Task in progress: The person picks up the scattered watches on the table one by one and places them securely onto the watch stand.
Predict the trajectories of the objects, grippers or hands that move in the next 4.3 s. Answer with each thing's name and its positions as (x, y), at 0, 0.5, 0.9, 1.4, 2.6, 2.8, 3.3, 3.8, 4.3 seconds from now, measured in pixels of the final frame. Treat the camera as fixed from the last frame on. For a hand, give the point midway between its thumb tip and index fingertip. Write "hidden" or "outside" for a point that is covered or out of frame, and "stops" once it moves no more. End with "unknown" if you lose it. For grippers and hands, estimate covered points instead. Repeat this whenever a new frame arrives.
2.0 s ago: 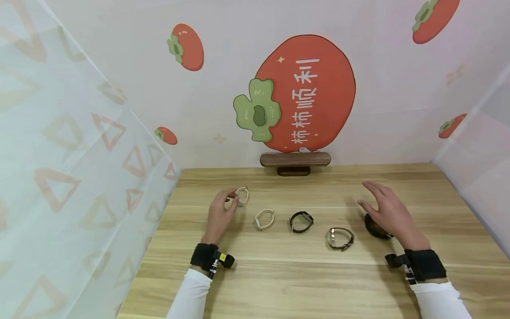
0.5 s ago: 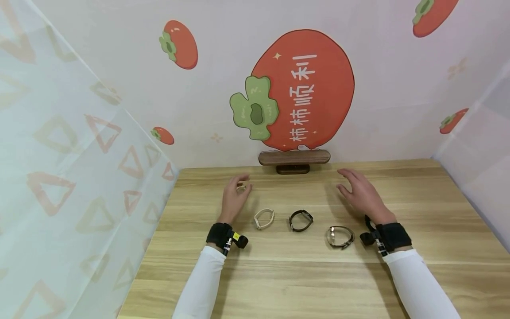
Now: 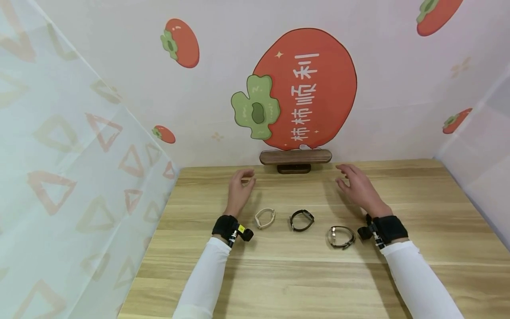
wooden watch stand: (296, 159) (296, 159) (296, 159) (296, 159) (295, 162) (296, 164) (296, 168) (296, 172) (296, 177)
left hand: (250, 175) (251, 171) (254, 169) (255, 165) (259, 163) (260, 165) (261, 168) (261, 171) (261, 177)
right hand: (335, 173) (332, 170) (331, 167) (332, 165) (331, 159) (332, 160) (330, 163) (329, 169) (330, 174)

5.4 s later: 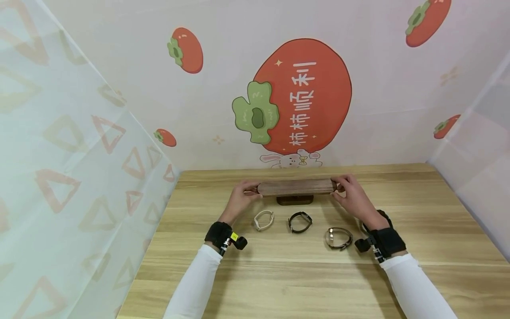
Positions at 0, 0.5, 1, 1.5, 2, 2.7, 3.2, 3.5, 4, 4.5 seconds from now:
white watch with round face: (238, 195) (238, 195) (238, 195) (238, 195) (241, 199) (247, 205) (252, 208) (262, 209) (279, 207) (294, 205)
left hand: (258, 190) (257, 191) (251, 191) (239, 196) (236, 205) (243, 206) (249, 206) (258, 207) (276, 206) (289, 204)
right hand: (330, 187) (330, 189) (331, 188) (330, 190) (327, 197) (318, 201) (315, 204) (312, 206) (304, 210) (297, 207)

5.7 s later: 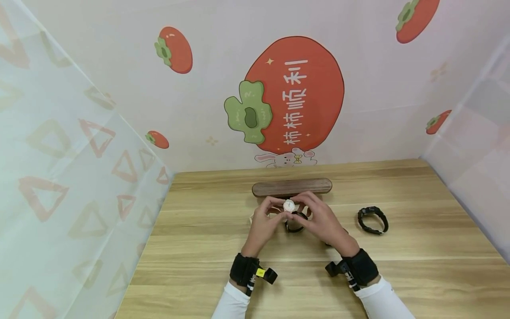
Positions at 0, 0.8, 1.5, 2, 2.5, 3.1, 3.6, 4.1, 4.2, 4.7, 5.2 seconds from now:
white watch with round face: (289, 207) (290, 209) (290, 211) (289, 213) (286, 212) (275, 207) (266, 203) (255, 201) (253, 200) (245, 198) (243, 195)
left hand: (285, 209) (287, 209) (288, 213) (287, 214) (285, 213) (273, 208) (264, 205) (253, 202) (251, 202) (242, 199) (240, 197)
right hand: (288, 210) (289, 211) (291, 212) (311, 196) (323, 186) stops

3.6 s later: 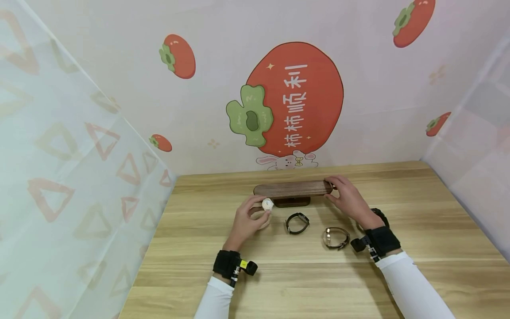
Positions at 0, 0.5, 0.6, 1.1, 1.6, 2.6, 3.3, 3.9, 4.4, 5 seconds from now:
white watch with round face: (268, 205) (256, 203) (255, 202) (247, 199) (244, 197) (249, 192) (254, 192) (255, 192) (257, 191) (259, 191)
left hand: (265, 207) (254, 204) (252, 203) (244, 201) (242, 199) (247, 193) (251, 192) (252, 192) (254, 191) (257, 190)

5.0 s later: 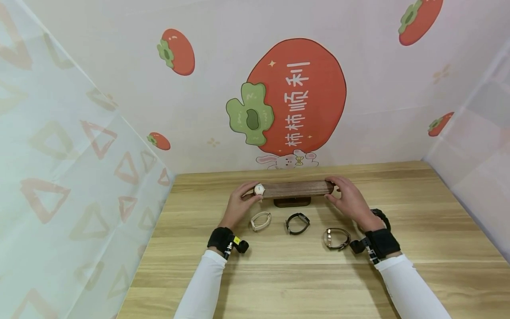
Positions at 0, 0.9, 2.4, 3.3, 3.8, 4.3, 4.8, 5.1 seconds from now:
white watch with round face: (259, 191) (264, 191) (265, 192) (271, 192) (273, 191) (275, 191) stops
left hand: (257, 190) (262, 191) (264, 194) (270, 192) (272, 192) (273, 192) stops

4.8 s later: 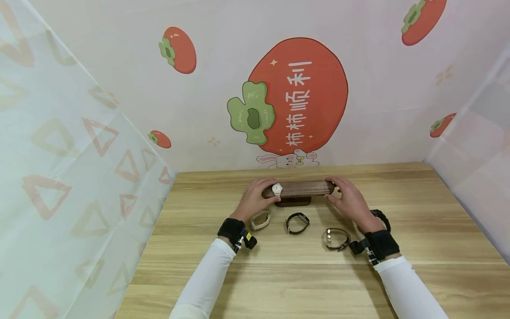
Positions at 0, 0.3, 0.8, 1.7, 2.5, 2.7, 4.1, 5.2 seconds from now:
left hand: (276, 191) (277, 191) (279, 191) (282, 190) (285, 190) (285, 190) (276, 189) (260, 211)
right hand: (324, 188) (324, 188) (324, 188) (324, 188) (324, 188) (324, 188) (325, 189) (321, 206)

